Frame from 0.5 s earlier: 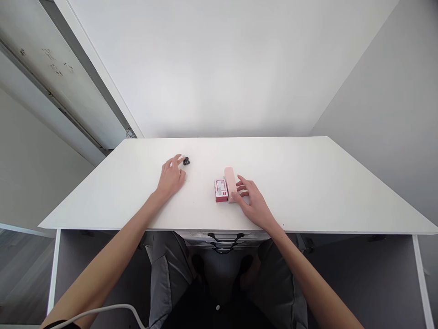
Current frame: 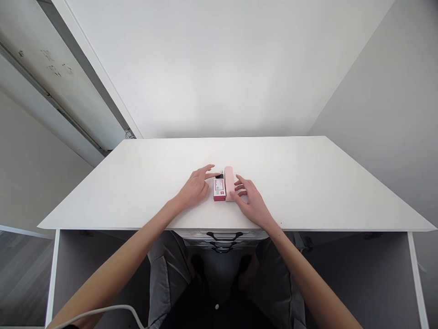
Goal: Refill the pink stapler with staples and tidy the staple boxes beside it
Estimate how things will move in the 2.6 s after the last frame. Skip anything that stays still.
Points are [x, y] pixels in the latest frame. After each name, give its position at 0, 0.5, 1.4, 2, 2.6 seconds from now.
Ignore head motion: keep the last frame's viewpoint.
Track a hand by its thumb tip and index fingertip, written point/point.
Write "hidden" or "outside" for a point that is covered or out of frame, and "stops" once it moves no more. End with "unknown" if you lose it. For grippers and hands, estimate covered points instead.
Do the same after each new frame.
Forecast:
pink stapler: [229, 183] [229, 183] [288, 171] [310, 170] [310, 170]
red and white staple box: [219, 189] [219, 189] [282, 176] [298, 176] [298, 176]
small black binder clips: [220, 175] [290, 166] stops
left hand: [205, 184]/[218, 170] [205, 167]/[216, 164] [268, 158]/[272, 156] [253, 150]/[259, 148] [203, 170]/[203, 171]
right hand: [233, 192]/[234, 175] [245, 186]/[244, 175] [319, 172]/[314, 170] [344, 179]/[346, 173] [229, 171]/[225, 173]

